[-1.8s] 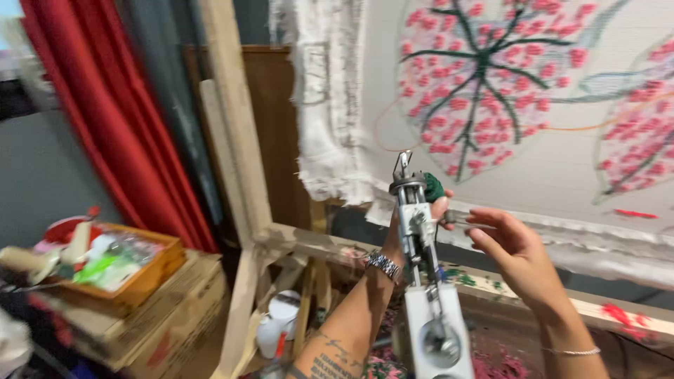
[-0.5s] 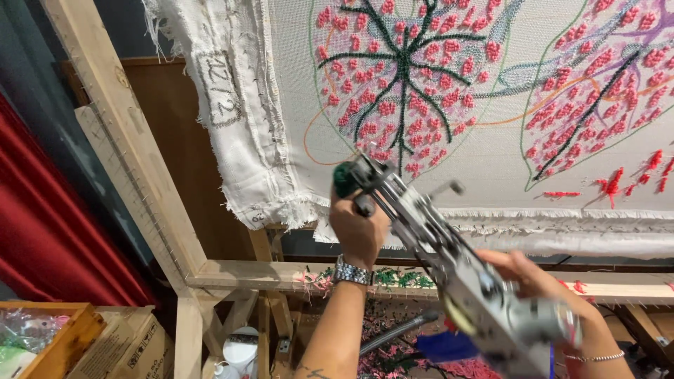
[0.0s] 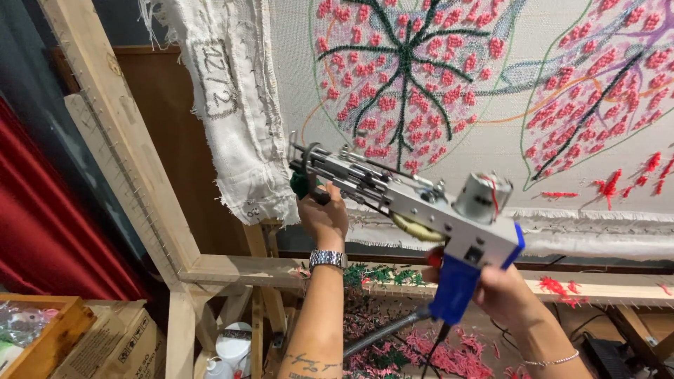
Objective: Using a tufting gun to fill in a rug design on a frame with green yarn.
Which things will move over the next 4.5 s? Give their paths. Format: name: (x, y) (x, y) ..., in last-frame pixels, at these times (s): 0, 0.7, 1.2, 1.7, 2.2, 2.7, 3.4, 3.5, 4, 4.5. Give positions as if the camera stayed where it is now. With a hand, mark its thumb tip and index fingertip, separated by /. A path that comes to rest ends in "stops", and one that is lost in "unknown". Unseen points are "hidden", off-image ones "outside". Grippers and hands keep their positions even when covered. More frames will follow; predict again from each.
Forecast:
silver tufting gun with blue handle: (427, 218) (425, 222) (449, 235) (455, 235) (459, 235) (418, 286) (410, 332) (413, 334) (372, 316) (350, 306)
small bundle of dark green yarn: (302, 183) (299, 182) (323, 179) (329, 177) (330, 175) (337, 178) (455, 204) (458, 209) (511, 200) (488, 197)
left hand: (330, 183)/(335, 199) (332, 194)/(331, 195) (349, 188)/(350, 190) (358, 195)/(358, 190) (359, 191)/(360, 191) (371, 188)/(372, 189) (471, 231)/(457, 241) (474, 236)/(464, 241) (446, 223)/(445, 231) (433, 209)/(444, 198)
right hand: (486, 273)/(448, 244) (445, 282)/(443, 273) (473, 281)/(471, 254) (456, 282)/(447, 244) (475, 302)/(455, 257) (478, 333)/(448, 278) (453, 241)/(460, 192) (464, 251)/(464, 192) (493, 228)/(516, 196) (488, 234)/(506, 184)

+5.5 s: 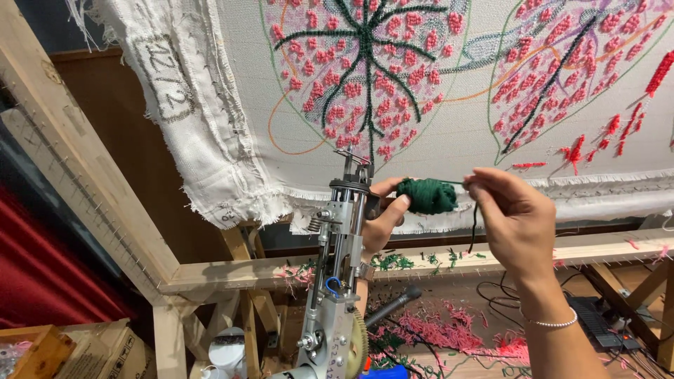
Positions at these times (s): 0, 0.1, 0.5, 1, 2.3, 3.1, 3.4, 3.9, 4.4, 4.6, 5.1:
silver tufting gun with blue handle: (336, 303) (336, 303) (308, 298) (295, 297) (306, 302) (295, 305) (319, 308) (300, 304) (323, 306) (333, 308) (297, 301)
small bundle of dark green yarn: (428, 196) (425, 196) (394, 183) (376, 181) (386, 187) (371, 186) (400, 193) (379, 188) (409, 195) (417, 198) (378, 187)
left hand: (407, 200)/(414, 182) (404, 199)/(410, 182) (372, 188)/(372, 177) (354, 184)/(355, 173) (363, 185)/(365, 186) (350, 185)/(353, 183) (378, 191)/(380, 186) (357, 186)/(361, 183) (386, 191)/(392, 183) (393, 194)/(397, 185) (356, 185)/(360, 181)
right hand: (474, 190)/(472, 172) (482, 185)/(481, 170) (599, 165)/(606, 154) (639, 189)/(647, 182) (589, 173)/(570, 157) (543, 222)/(549, 219) (469, 213)/(467, 185) (607, 161)/(589, 168) (441, 216)/(439, 188) (445, 210)/(434, 217) (637, 175)/(619, 177)

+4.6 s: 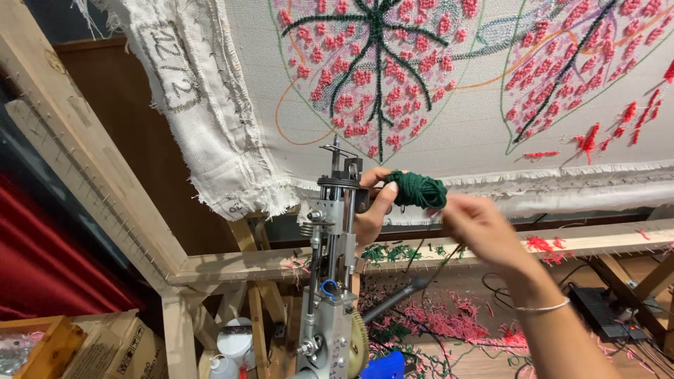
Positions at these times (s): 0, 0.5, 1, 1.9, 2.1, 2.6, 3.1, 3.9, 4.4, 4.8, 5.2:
silver tufting gun with blue handle: (332, 301) (295, 295) (328, 300) (311, 300) (326, 299) (299, 294) (312, 299) (312, 299) (311, 298) (295, 299) (281, 301)
small bundle of dark green yarn: (418, 191) (378, 179) (420, 192) (396, 183) (412, 185) (382, 178) (395, 184) (399, 182) (395, 182) (380, 182) (360, 180)
left hand: (393, 186)/(398, 177) (355, 177)/(360, 173) (395, 186)/(404, 177) (374, 181)/(382, 172) (388, 182)/(397, 174) (360, 175)/(367, 171) (373, 179)/(380, 173) (375, 179)/(384, 169) (373, 179)/(379, 170) (357, 179)/(364, 174) (339, 176)/(346, 171)
right hand: (447, 203)/(435, 210) (646, 167)/(627, 169) (432, 216)/(424, 211) (529, 190)/(518, 164) (429, 224)/(421, 206) (452, 228)/(441, 230) (455, 213)/(441, 203) (473, 202)/(461, 213) (558, 161)/(544, 168) (594, 161)/(583, 172) (604, 167)/(591, 174)

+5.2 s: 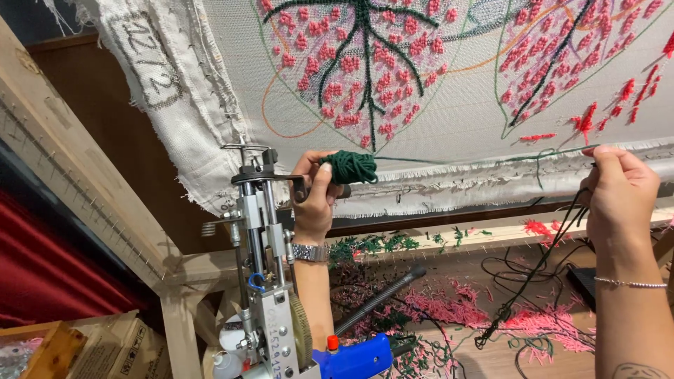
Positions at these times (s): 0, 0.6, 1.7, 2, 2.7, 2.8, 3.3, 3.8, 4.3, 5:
silver tufting gun with blue handle: (272, 295) (276, 295) (303, 295) (314, 296) (353, 291) (357, 290) (400, 281) (440, 274) (459, 276) (463, 283)
small bundle of dark green yarn: (351, 168) (356, 170) (387, 178) (400, 180) (436, 194) (442, 195) (489, 203) (530, 203) (556, 207) (560, 211)
left hand: (327, 166)/(335, 160) (333, 166)/(340, 161) (365, 171)/(371, 166) (378, 174)/(385, 167) (416, 185)/(421, 179) (424, 185)/(428, 177) (471, 189)/(476, 181) (510, 191)/(513, 183) (538, 192)/(547, 184) (546, 198)/(556, 187)
right hand: (602, 147)/(589, 155) (584, 149)/(576, 157) (553, 163)/(550, 154) (565, 178)/(557, 168) (553, 169)/(558, 161) (556, 168)/(563, 157) (609, 157)/(625, 145) outside outside outside

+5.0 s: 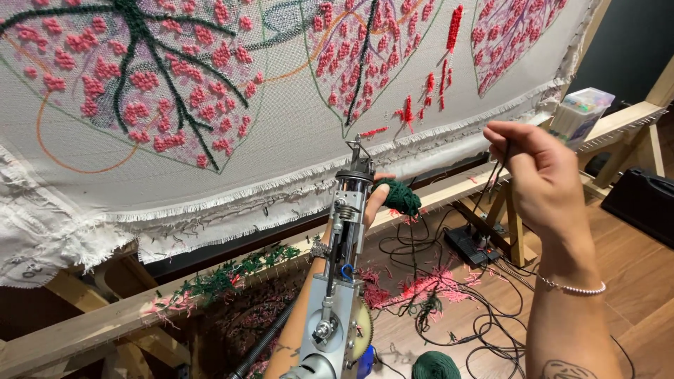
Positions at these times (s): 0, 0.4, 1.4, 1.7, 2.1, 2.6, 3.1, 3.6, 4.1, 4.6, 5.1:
silver tufting gun with blue handle: (336, 286) (372, 292) (368, 264) (363, 258) (365, 255) (371, 259) (376, 276) (373, 300) (379, 321) (367, 260) (400, 188)
left hand: (386, 188)/(393, 176) (385, 195)/(385, 178) (307, 195)/(305, 217) (297, 200)/(299, 218) (294, 201)/(297, 222) (299, 201)/(299, 214) (303, 200)/(298, 219) (314, 214)/(323, 215) (358, 229)/(364, 199) (341, 196)/(351, 171) (361, 116)/(374, 92)
right hand: (517, 146)/(499, 126) (485, 150)/(480, 140) (374, 188)/(374, 177) (360, 193)/(356, 173) (340, 198)/(338, 189) (336, 214)/(332, 205) (346, 208)/(343, 182) (366, 185)/(363, 200) (370, 178)/(365, 192) (433, 138)/(430, 146) (533, 15)/(535, 21)

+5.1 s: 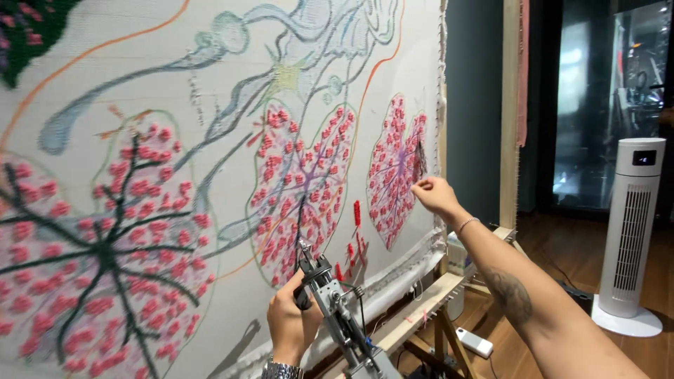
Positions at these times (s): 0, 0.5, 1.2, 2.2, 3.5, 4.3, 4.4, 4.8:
silver tufting gun with blue handle: (360, 358) (382, 303) (396, 322) outside outside outside outside outside
thin wire needle threader: hidden (409, 126) (399, 116) (293, 373) outside outside outside outside
left hand: (309, 293)/(315, 268) (337, 265)/(326, 235) (341, 253)/(342, 230) outside outside outside outside outside
right hand: (410, 188)/(412, 190) (406, 136)/(411, 134) (401, 123)/(398, 124) outside/(291, 376) outside outside outside outside

